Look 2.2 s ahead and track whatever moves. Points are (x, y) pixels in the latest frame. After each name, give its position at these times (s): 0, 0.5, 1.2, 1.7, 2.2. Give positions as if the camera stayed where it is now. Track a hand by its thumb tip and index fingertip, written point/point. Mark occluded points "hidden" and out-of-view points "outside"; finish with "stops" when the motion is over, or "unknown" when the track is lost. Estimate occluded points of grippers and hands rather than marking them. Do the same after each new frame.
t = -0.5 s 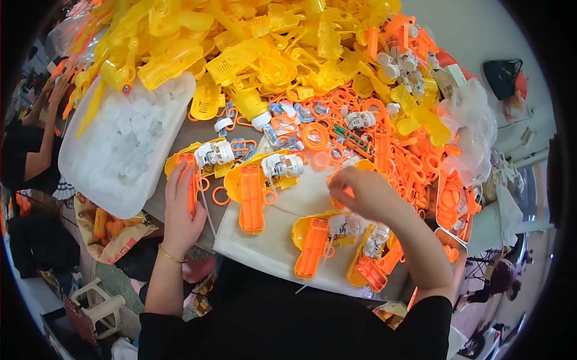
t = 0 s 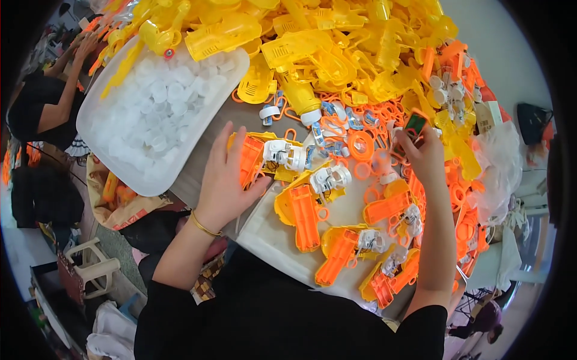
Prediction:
orange battery pack with green batteries: (414, 127) (285, 101) (279, 96) (271, 106) (268, 104)
right hand: (395, 139)/(402, 137) (278, 93)/(280, 96) (261, 96)/(274, 98) (254, 106)/(264, 106) (254, 102)/(263, 104)

